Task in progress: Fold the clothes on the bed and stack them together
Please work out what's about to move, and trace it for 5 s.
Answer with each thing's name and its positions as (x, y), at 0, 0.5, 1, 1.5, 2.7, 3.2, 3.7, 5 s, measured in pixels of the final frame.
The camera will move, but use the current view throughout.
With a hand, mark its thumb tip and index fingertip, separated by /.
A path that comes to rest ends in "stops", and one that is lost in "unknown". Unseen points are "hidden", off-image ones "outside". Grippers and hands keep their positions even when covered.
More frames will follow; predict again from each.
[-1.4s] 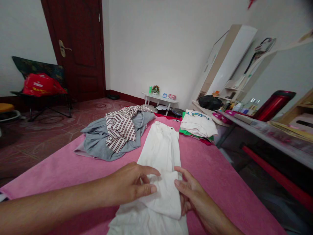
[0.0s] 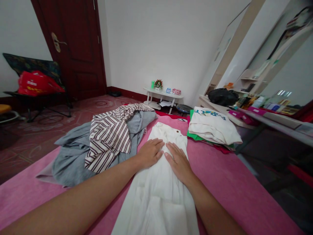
plain white garment: (161, 176) (161, 176) (161, 176) (161, 176) (164, 164) (164, 162) (165, 164) (162, 177)
right hand: (166, 153)/(166, 145) (166, 153)/(166, 145) (167, 154)/(167, 144) (167, 149)/(169, 142) (155, 125)/(156, 127) (156, 122)/(155, 121) (155, 126)/(159, 127) (163, 136)/(162, 133)

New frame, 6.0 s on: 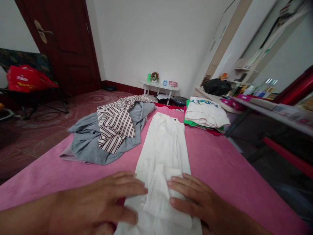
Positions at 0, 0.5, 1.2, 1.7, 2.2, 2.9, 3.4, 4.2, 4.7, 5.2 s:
plain white garment: (164, 163) (160, 176) (169, 149) (169, 153) (164, 141) (162, 152) (161, 151) (166, 153) (181, 97) (166, 122)
right hand: (192, 226)/(173, 204) (188, 222)/(173, 204) (181, 130)/(181, 128) (179, 131)/(181, 123) (167, 137)/(168, 127) (169, 125)/(167, 127) (171, 124)/(168, 121) (174, 128)/(180, 124) (193, 101)/(196, 97) (184, 128)/(179, 128)

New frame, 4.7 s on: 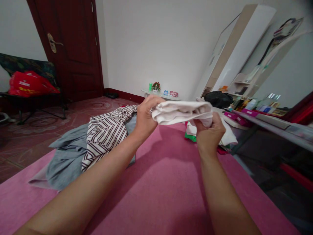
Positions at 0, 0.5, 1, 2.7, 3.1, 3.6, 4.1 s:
plain white garment: (182, 112) (165, 137) (165, 136) (165, 136) (165, 136) (171, 141) (171, 142)
left hand: (164, 110)/(165, 108) (148, 141)/(151, 144) (156, 142)/(156, 137) (153, 133)/(151, 140) (154, 141)/(150, 137) (188, 173)/(187, 156) (178, 172)/(182, 170)
right hand: (196, 117)/(199, 113) (185, 145)/(179, 145) (175, 144)/(176, 138) (181, 140)/(180, 144) (177, 145)/(181, 136) (173, 142)/(177, 140) (171, 152)/(176, 137)

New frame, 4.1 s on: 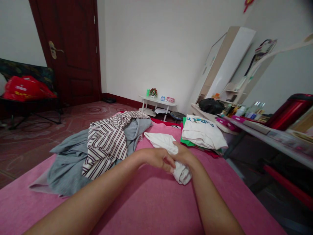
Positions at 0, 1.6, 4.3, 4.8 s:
plain white garment: (167, 146) (200, 129) (203, 131) (203, 131)
left hand: (173, 174)/(177, 172) (171, 162)/(172, 163) stops
right hand: (168, 156)/(172, 142) (212, 124)/(217, 125) unknown

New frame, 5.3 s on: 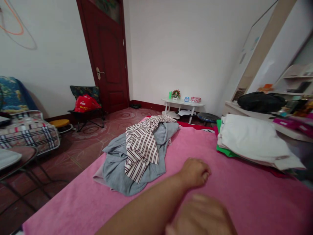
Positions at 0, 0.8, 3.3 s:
brown and white striped shirt: (142, 144) (142, 144) (234, 171)
left hand: (208, 175)/(209, 174) (206, 185)/(210, 179) (203, 162)/(200, 164)
right hand: (181, 218)/(178, 203) (218, 171)/(221, 179) outside

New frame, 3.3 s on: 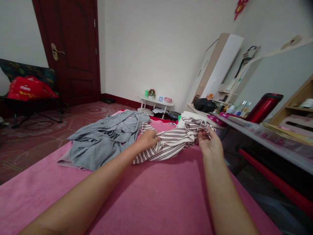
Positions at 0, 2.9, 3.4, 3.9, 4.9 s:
brown and white striped shirt: (174, 139) (159, 158) (169, 166) (162, 159) (160, 165)
left hand: (159, 139)/(158, 140) (139, 154)/(145, 147) unknown

